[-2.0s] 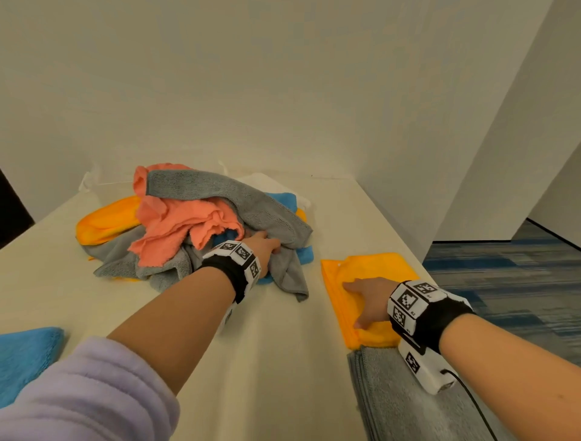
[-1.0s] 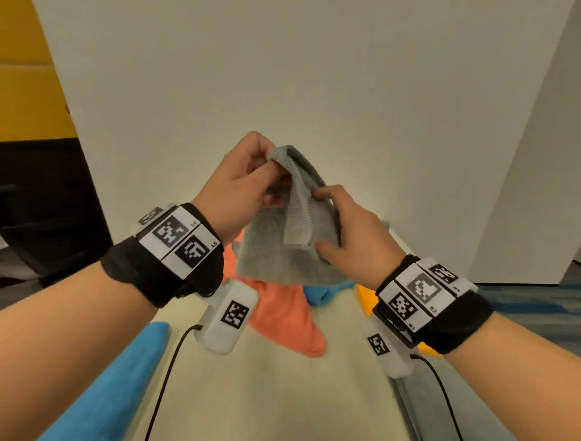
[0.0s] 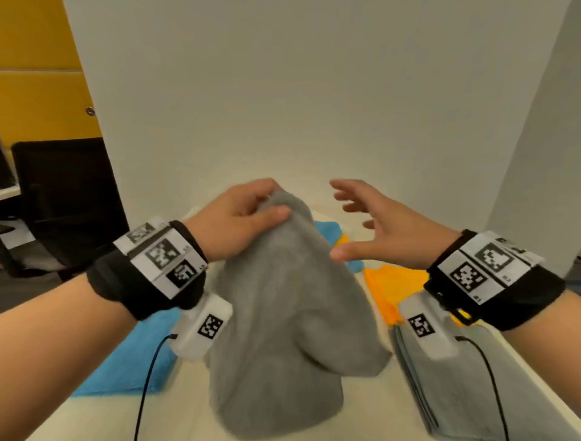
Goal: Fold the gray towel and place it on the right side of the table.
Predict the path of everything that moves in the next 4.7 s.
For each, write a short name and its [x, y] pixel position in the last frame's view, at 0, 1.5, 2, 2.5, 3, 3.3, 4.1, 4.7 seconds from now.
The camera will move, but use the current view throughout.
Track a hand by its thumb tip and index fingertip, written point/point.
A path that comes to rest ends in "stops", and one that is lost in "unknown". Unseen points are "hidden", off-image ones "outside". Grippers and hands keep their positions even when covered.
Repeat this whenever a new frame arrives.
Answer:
gray towel: [286, 318] [292, 394] [293, 379] [292, 376] [293, 376] [297, 372] [319, 376] [257, 390]
left hand: [291, 208]/[287, 213] [162, 422]/[153, 399] [205, 347]/[195, 349] [211, 333]/[201, 329] [205, 328]/[206, 301] [220, 383]/[224, 347] [247, 406]/[250, 355] [256, 340]/[247, 327]
right hand: [331, 253]/[326, 185] outside/[436, 432] [369, 324]/[382, 328] [362, 327]/[371, 320] [363, 326]/[371, 315] [384, 334]/[393, 341] [392, 354]/[393, 318] [233, 361]/[247, 291]

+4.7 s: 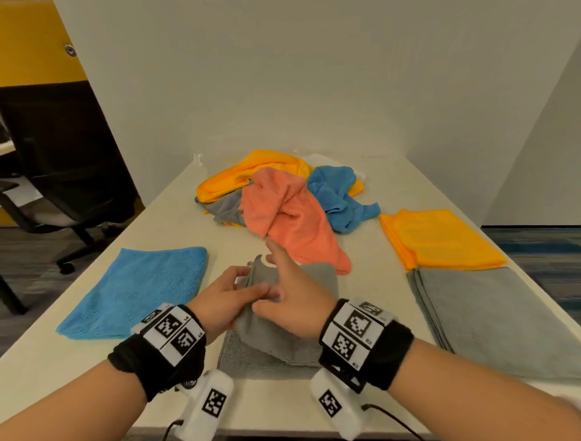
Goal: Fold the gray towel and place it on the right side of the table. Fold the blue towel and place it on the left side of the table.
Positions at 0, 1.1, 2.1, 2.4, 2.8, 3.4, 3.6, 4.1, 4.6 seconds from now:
gray towel: [277, 332] [290, 319] [513, 303] [502, 316] [493, 315] [514, 320] stops
blue towel: [338, 197] [338, 197] [338, 197] [338, 197] [338, 197] [338, 197] [338, 197] [332, 187] [323, 195]
coral pink towel: [289, 216] [289, 216] [289, 216] [289, 216] [289, 216] [289, 216] [289, 212] [289, 212] [270, 201]
left hand: [273, 285]/[263, 273] [245, 345]/[248, 279] [465, 329]/[448, 263] [470, 343]/[445, 287] [464, 347]/[439, 293] [357, 291]/[342, 263] [319, 264]/[313, 235] [301, 249]/[309, 220] [281, 224]/[288, 203]
right hand: [252, 305]/[261, 236] [320, 325]/[320, 298] [563, 321]/[519, 273] [541, 331]/[508, 293] [533, 337]/[522, 282] [554, 289]/[566, 253] [469, 235]/[468, 208] [332, 217]/[332, 217] [341, 202]/[343, 205]

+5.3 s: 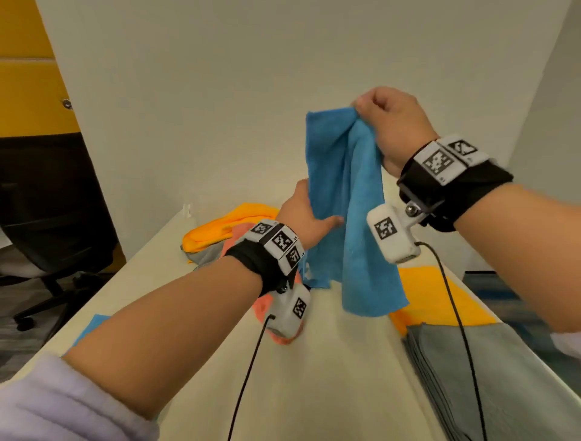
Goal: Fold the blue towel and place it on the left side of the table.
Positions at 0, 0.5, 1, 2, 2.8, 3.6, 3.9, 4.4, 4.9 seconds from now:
blue towel: [350, 209] [353, 309] [334, 288] [319, 386] [331, 311] [306, 299] [290, 272] [297, 326] outside
left hand: [344, 215]/[322, 188] [260, 192]/[257, 204] [191, 185]/[183, 180] [222, 318]/[235, 305] [169, 247]/[176, 250] [147, 192]/[164, 182] [161, 175]/[169, 167] [152, 363]/[150, 349] [144, 436]/[150, 410]
right hand: [351, 103]/[350, 114] [457, 157]/[463, 160] [518, 213]/[493, 215] outside [387, 289]/[372, 272] [446, 172]/[439, 169] [416, 169]/[420, 167] [447, 358]/[455, 356] [441, 389]/[450, 386]

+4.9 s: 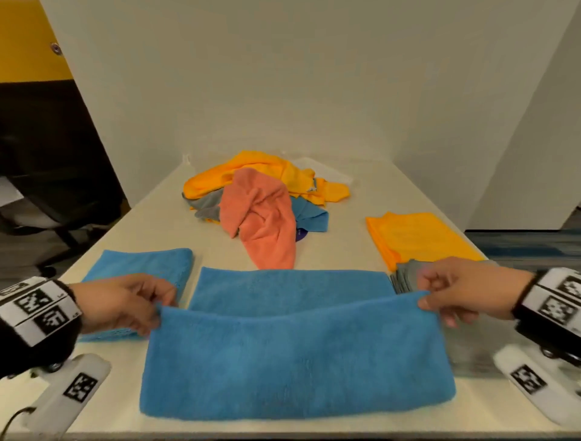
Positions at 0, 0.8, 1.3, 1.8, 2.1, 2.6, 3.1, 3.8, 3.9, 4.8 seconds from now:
blue towel: [298, 346] [296, 316] [298, 317] [299, 317] [297, 316] [297, 316] [295, 317] [285, 323] [287, 321] [229, 325]
left hand: [152, 335]/[156, 317] [197, 272]/[194, 272] [197, 271]/[194, 273] [203, 267]/[198, 270] [201, 279]/[196, 255] [206, 276]/[211, 268] [217, 302]/[218, 279] [211, 351]/[220, 305] [213, 350]/[221, 303] [190, 312]/[205, 277]
right hand: [421, 309]/[429, 306] [386, 267]/[387, 267] [382, 272]/[384, 270] [373, 275]/[386, 271] [385, 267]/[396, 272] [393, 280]/[393, 281] [374, 308]/[391, 302] [364, 321]/[377, 305] [361, 311]/[373, 301] [265, 306]/[262, 292]

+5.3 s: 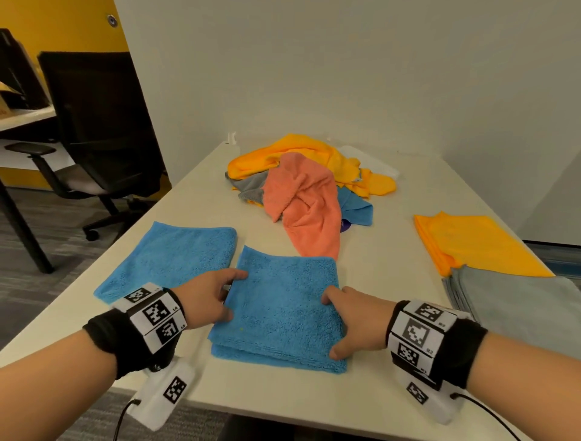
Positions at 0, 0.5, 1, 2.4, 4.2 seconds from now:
blue towel: [281, 309] [281, 310] [240, 263] [177, 263] [175, 267]
blue towel: [355, 207] [355, 207] [355, 207] [355, 207] [363, 159]
coral pink towel: [304, 200] [304, 200] [304, 200] [304, 200] [295, 178]
left hand: [229, 317]/[246, 276] [243, 318]/[244, 274] [198, 263]/[210, 232] [125, 274]/[147, 254] [305, 235]/[302, 224]
right hand: [325, 356]/[320, 301] [321, 318]/[324, 296] [288, 260]/[287, 237] [206, 292]/[215, 268] [412, 139]/[401, 138]

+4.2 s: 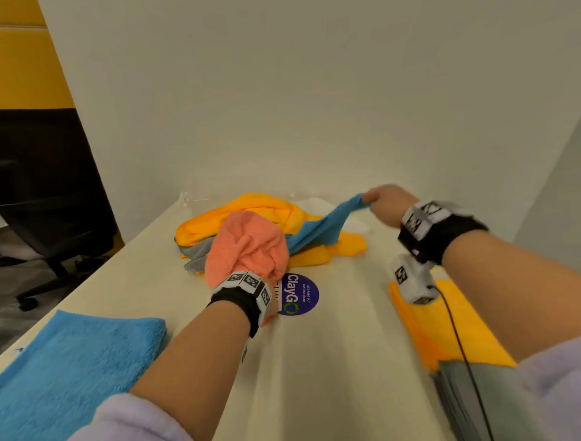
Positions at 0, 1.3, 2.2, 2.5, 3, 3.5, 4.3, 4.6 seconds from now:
blue towel: [325, 227] [379, 249] [341, 259] [341, 262] [360, 155] [313, 371] [288, 408] [288, 408]
coral pink towel: [247, 252] [234, 277] stops
left hand: [265, 316]/[262, 299] [374, 254]/[362, 242] [238, 268]/[300, 195] [213, 159]/[228, 152] outside [113, 139]/[104, 137] [140, 405]/[137, 411] [131, 421]/[131, 425]
right hand: [375, 204]/[364, 201] outside outside outside/[548, 37] outside [508, 152]/[509, 143] [436, 401]/[432, 405] [426, 412]/[424, 414]

